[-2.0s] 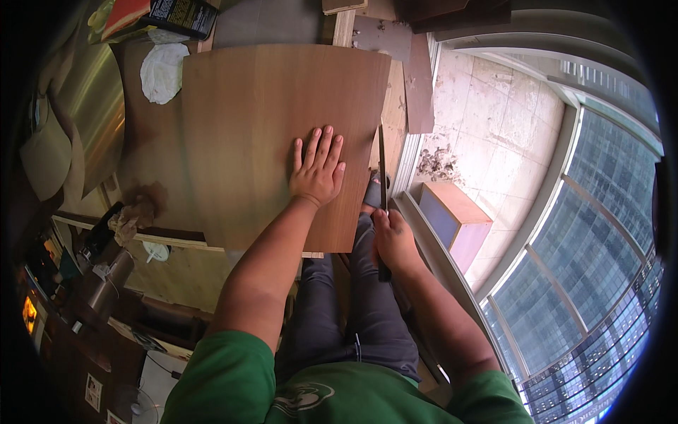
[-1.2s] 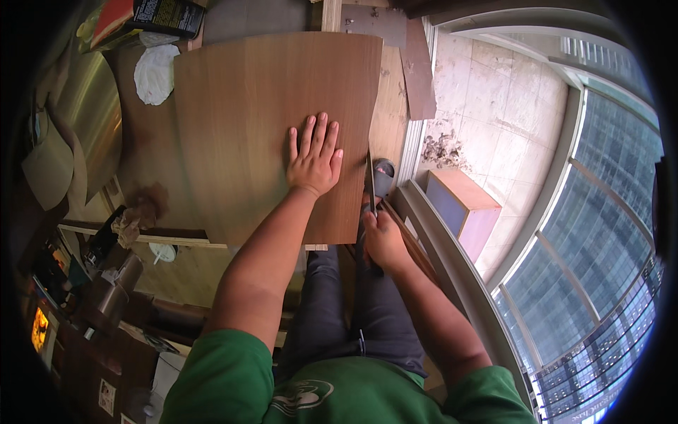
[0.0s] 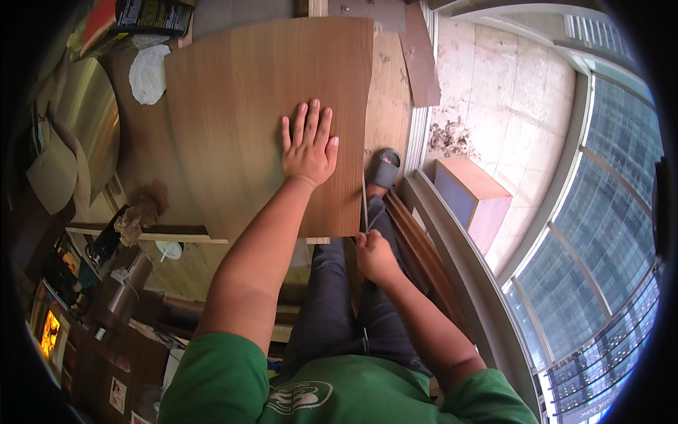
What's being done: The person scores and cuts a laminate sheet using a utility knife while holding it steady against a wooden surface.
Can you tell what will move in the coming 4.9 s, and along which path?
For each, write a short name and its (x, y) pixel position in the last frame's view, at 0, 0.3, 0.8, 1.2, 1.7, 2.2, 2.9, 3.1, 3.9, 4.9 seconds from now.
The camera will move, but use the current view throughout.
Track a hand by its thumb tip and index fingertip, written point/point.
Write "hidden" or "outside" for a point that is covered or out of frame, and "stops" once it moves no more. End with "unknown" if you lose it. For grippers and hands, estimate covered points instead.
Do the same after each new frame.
metal file with black handle: (366, 217) (388, 197) (420, 177) (403, 99) (393, 87) (376, 68) (393, 81) (384, 63) (382, 46) (403, 65)
right hand: (359, 232)/(364, 244) (385, 225)/(386, 218) (417, 189)/(418, 175) (418, 65)/(403, 78) (405, 49)/(397, 69) (420, 26)/(385, 58) (446, 38)/(395, 62) (426, 23)/(389, 51) (425, 6)/(388, 33) (443, 32)/(401, 41)

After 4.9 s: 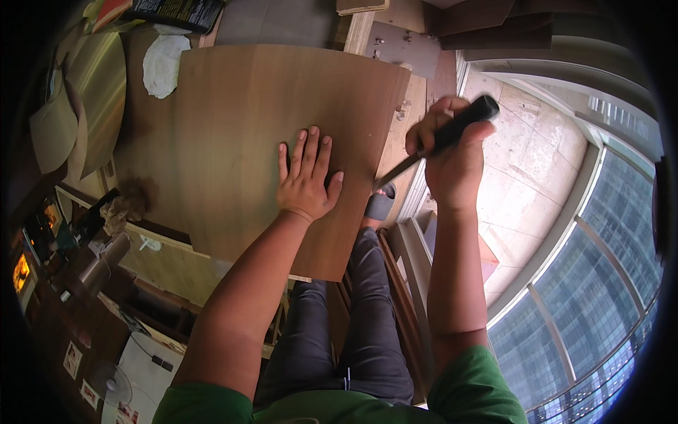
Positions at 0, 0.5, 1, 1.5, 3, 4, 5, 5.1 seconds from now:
metal file with black handle: (432, 143) (417, 91) (421, 89) (433, 68) (445, 125) (405, 126) (407, 118) (409, 122)
right hand: (486, 122)/(437, 111) (476, 57)/(425, 73) (492, 46)/(436, 64) (506, 28)/(447, 38) (436, 117)/(437, 112) (399, 150)/(408, 126) (401, 129)/(400, 116) (402, 135)/(406, 117)

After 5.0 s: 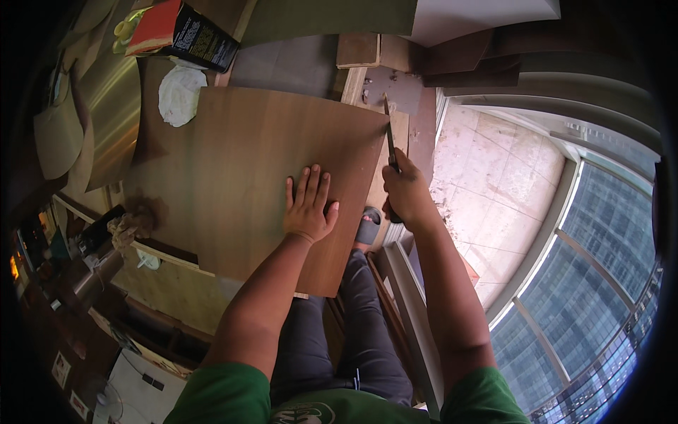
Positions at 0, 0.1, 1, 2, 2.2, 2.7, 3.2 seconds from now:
metal file with black handle: (392, 157) (394, 161) (378, 198) (370, 231) (363, 233) (361, 251) (352, 267)
right hand: (387, 167)/(387, 155) (388, 172)/(392, 156) (374, 201)/(382, 184) (361, 257)/(372, 231) (356, 245)/(368, 226) (348, 274)/(361, 253) (342, 294)/(354, 274)

